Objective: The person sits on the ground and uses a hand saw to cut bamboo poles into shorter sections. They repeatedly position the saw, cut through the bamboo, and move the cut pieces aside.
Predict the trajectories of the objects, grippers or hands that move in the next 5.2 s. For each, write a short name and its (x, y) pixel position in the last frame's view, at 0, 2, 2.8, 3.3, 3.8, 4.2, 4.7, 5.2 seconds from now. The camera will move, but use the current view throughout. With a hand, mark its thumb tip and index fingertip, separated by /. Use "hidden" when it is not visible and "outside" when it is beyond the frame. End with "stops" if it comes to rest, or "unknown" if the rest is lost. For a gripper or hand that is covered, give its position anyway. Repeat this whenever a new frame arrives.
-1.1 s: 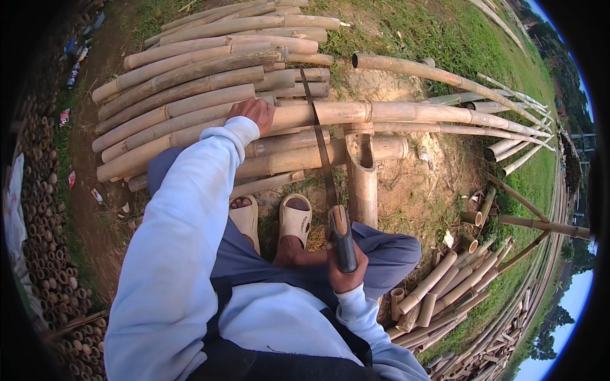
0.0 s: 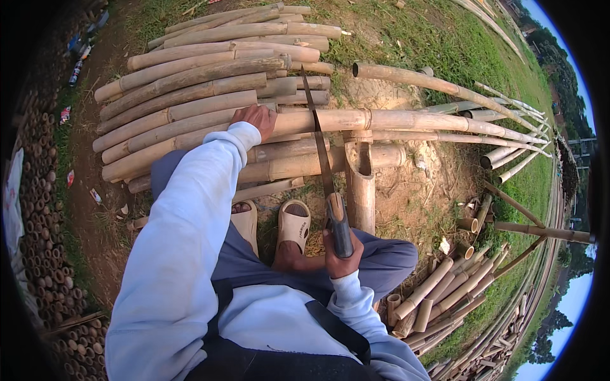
hand saw with dark handle: (326, 176) (322, 156) (320, 155) (343, 130) (337, 165) (330, 173) (330, 182) (338, 212)
long thick bamboo pole: (391, 120) (382, 127) (387, 125) (417, 139) stops
short thick tan bamboo section: hidden hidden hidden (195, 143) (207, 150) (202, 151) (205, 148) (206, 145)
left hand: (268, 114)/(260, 119) (272, 126)/(264, 132) (270, 120)/(262, 128) (271, 123)/(262, 127) (281, 155)/(273, 129) (276, 159)/(276, 131) (276, 157)/(278, 134) (275, 157)/(281, 133)
right hand: (324, 231)/(330, 224) (319, 206)/(325, 202) (318, 198)/(324, 199) (330, 189)/(337, 188) (338, 223)/(344, 218) (338, 229)/(344, 225) (330, 235)/(337, 238) (337, 263)/(344, 260)

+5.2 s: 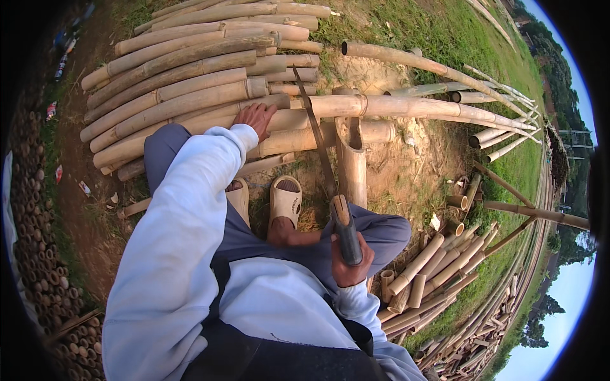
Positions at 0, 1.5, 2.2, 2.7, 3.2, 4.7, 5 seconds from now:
hand saw with dark handle: (331, 183) (328, 184) (338, 198) (397, 186) (437, 241) hidden hidden
short thick tan bamboo section: (195, 126) (201, 122) (186, 119) (167, 83) (173, 69) (148, 110) (148, 110)
left hand: (264, 134)/(270, 111) (262, 134)/(271, 111) (241, 114)/(242, 87) (236, 89)/(247, 61) (226, 72)/(231, 47) (365, 31)/(352, 24) (340, 28)/(330, 22)
right hand: (332, 234)/(339, 230) (332, 238)/(341, 239) (344, 255)/(350, 250) (387, 275)/(389, 274) (418, 274)/(421, 271) (229, 361)/(232, 334) outside/(245, 380)

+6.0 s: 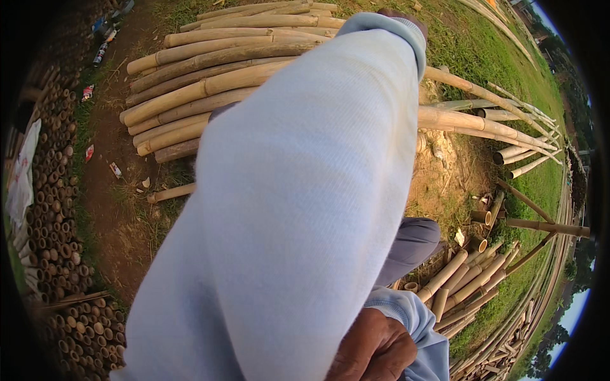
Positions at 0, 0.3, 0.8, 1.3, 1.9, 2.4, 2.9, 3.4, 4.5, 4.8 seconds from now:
long thick bamboo pole: (457, 120) (457, 120) (457, 120) (471, 124) (492, 131) (493, 130) (479, 128) (482, 133) (469, 128) (469, 128)
left hand: (389, 62)/(386, 53) (408, 70)/(406, 61) (320, 80)/(313, 73) (360, 100)/(354, 87) (371, 129)/(363, 98) (376, 96)/(373, 86) (373, 106)/(367, 90) (369, 124)/(363, 95) (368, 84)/(371, 86) (358, 85)/(360, 82)
right hand: outside outside (402, 240)/(409, 215) (399, 222)/(411, 214) stops

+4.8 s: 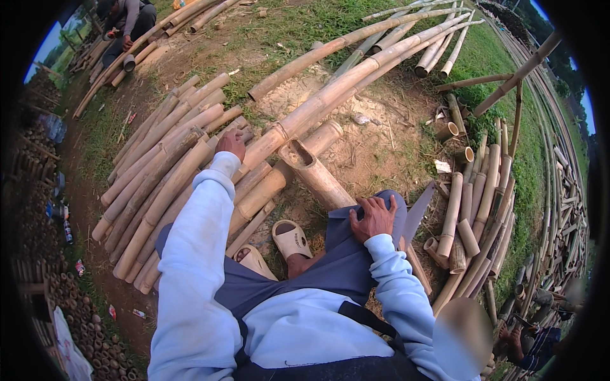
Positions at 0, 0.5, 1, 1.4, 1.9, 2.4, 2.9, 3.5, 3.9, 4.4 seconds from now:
long thick bamboo pole: (319, 100) (322, 100) (335, 92) (339, 86) (342, 84) (338, 81) (259, 112) (248, 139) (257, 150) (254, 147)
left hand: (239, 140)/(240, 134) (267, 151)/(249, 141) (276, 156)/(253, 140) (273, 158)/(254, 142) (276, 156)/(260, 144) (266, 159)/(250, 145) (164, 229)/(150, 208) (142, 268)/(132, 253) (155, 270)/(145, 250) (206, 145)/(199, 150)
right hand: (352, 211)/(359, 198) (354, 212)/(361, 199) (353, 213)/(360, 200) (352, 213)/(359, 200) (354, 212)/(361, 200) (360, 212)/(365, 200) (363, 218)/(368, 204) (364, 217)/(368, 202) (365, 215)/(370, 191) (382, 192)/(396, 169)

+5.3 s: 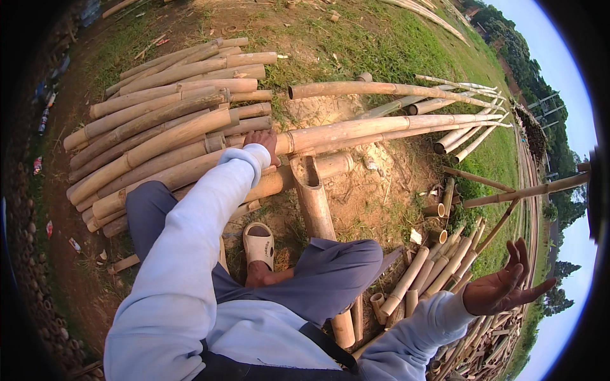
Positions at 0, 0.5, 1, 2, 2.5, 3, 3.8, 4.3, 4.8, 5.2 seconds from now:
long thick bamboo pole: (310, 138) (288, 145) (247, 140) (292, 135) stops
thin grey bamboo measuring stick: (238, 211) (238, 211) (238, 211) (178, 251) (150, 228) (129, 197) (128, 181) (139, 174) (138, 177) (127, 180)
left hand: (275, 163)/(268, 136) (266, 158)/(263, 146) (199, 158)/(191, 125) (193, 237)/(188, 227) (170, 220)/(166, 212) (139, 195)/(141, 186) (138, 187)/(129, 170) (160, 165)/(149, 154) (204, 175)/(196, 153) (200, 175)/(191, 161)
right hand: (521, 265)/(550, 267) (364, 227)/(392, 207) (303, 231)/(319, 203) (295, 239)/(296, 220) (253, 206)/(251, 178) (236, 189)/(226, 170) (215, 159)/(211, 143) (217, 158)/(213, 142) (219, 159)/(215, 144) (259, 177)/(263, 145)

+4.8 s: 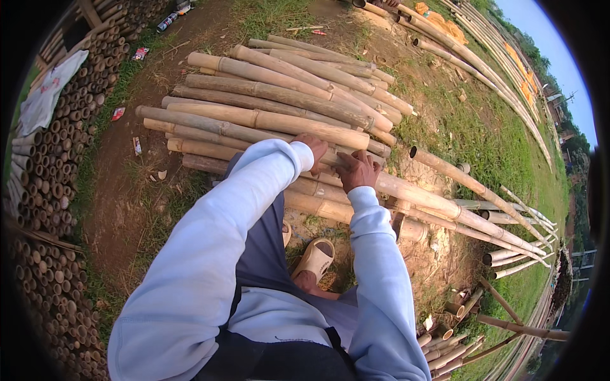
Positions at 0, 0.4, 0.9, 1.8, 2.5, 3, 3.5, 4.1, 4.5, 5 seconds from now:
hand saw with dark handle: hidden hidden (401, 337) (391, 331) (392, 333) (437, 344) (422, 224) (408, 221) stops
thin grey bamboo measuring stick: (253, 136) (240, 132) (244, 133) (268, 146) (263, 139) (266, 141) stops
left hand: (314, 174)/(316, 151) (309, 171)/(306, 154) (308, 167)/(308, 146) (329, 172)/(325, 154) (331, 173)/(327, 154) (330, 176)/(326, 158) (329, 178)/(329, 156) (332, 176)/(328, 156) (332, 178)/(332, 156) (331, 176)/(327, 158)
right hand: (337, 170)/(340, 156) (364, 206)/(383, 184) (385, 299)/(400, 297) (359, 330)/(365, 329) (356, 331)/(365, 334) (397, 361)/(398, 364) (392, 273)/(397, 269) (379, 262)/(387, 258) (377, 263)/(385, 258) (379, 269)/(386, 266)

